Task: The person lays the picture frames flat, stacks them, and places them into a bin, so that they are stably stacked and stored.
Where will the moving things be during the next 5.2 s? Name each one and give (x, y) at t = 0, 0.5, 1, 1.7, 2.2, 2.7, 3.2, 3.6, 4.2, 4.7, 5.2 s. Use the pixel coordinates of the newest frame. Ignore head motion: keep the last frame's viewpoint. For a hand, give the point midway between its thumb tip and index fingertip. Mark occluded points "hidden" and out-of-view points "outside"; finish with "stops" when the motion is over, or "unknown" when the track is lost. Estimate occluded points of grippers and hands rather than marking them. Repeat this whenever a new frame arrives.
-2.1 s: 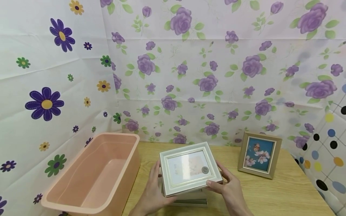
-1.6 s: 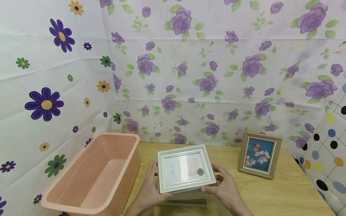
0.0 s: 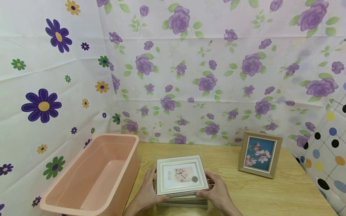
gold picture frame with blue blossom print: (259, 154) (259, 154) (259, 154) (259, 154) (259, 154) (259, 154) (259, 154) (259, 154) (259, 155) (257, 152) (254, 147)
right hand: (198, 181) (197, 182) (200, 181) (230, 174) (260, 158) (271, 144) (267, 141) (265, 141) (267, 142) stops

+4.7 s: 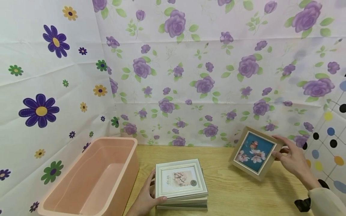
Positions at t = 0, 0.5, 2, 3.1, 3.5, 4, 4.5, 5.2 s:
gold picture frame with blue blossom print: (256, 153) (252, 149) (211, 159) (204, 161) (196, 163) (186, 165) (181, 168) (179, 172)
left hand: (160, 178) (159, 179) (183, 156) (179, 171) (174, 173) (165, 170) (162, 173) (161, 177)
right hand: (267, 142) (266, 143) (234, 159) (224, 163) (215, 165) (204, 168) (197, 172) (195, 177)

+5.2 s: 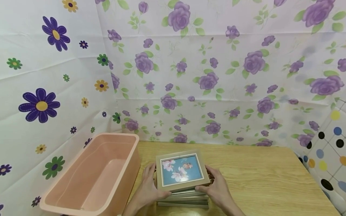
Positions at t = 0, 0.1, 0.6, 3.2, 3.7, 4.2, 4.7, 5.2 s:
gold picture frame with blue blossom print: (181, 170) (181, 170) (181, 173) (192, 179) stops
pink plastic bin: (97, 174) (97, 174) (97, 174) (106, 165) (135, 143) (153, 139) (169, 142) (180, 142)
left hand: (162, 174) (162, 175) (162, 175) (64, 183) (95, 145) (119, 129) (138, 128) (149, 128)
right hand: (196, 175) (196, 175) (197, 176) (204, 176) (204, 176) (205, 176) (206, 180) (207, 183)

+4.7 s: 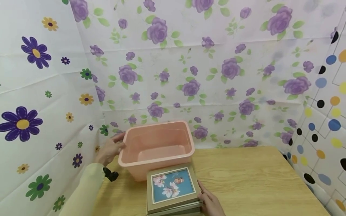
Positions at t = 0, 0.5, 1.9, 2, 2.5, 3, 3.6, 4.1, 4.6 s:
white picture frame with floral print: (175, 209) (175, 209) (175, 209) (175, 209) (175, 209) (171, 214) hidden hidden outside
gold picture frame with blue blossom print: (172, 185) (172, 185) (172, 185) (172, 185) (172, 185) (170, 189) (169, 193) (163, 202) (142, 174)
stack of pale picture frames: (177, 214) (177, 214) (177, 214) (177, 214) (177, 214) outside hidden hidden outside
pink plastic bin: (157, 149) (169, 146) (164, 146) stops
left hand: (126, 138) (137, 137) (131, 154) (134, 163) (147, 181) (149, 182) (146, 185) (138, 189) (129, 155)
right hand: (195, 185) (196, 188) (197, 185) (197, 181) (190, 180) (192, 180) (198, 182) (205, 183) (207, 145)

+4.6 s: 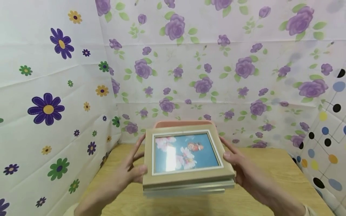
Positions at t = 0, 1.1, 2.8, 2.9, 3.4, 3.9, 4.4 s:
white picture frame with floral print: (189, 187) (187, 137) (184, 148) hidden hidden hidden hidden
gold picture frame with blue blossom print: (186, 152) (186, 121) (184, 138) (184, 139) (184, 142) stops
stack of pale picture frames: (187, 194) (187, 143) (184, 151) hidden hidden hidden hidden
left hand: (145, 145) (163, 118) (168, 134) (168, 135) (168, 138) (168, 137) (166, 132)
right hand: (220, 141) (203, 117) (191, 137) (193, 136) (198, 135) stops

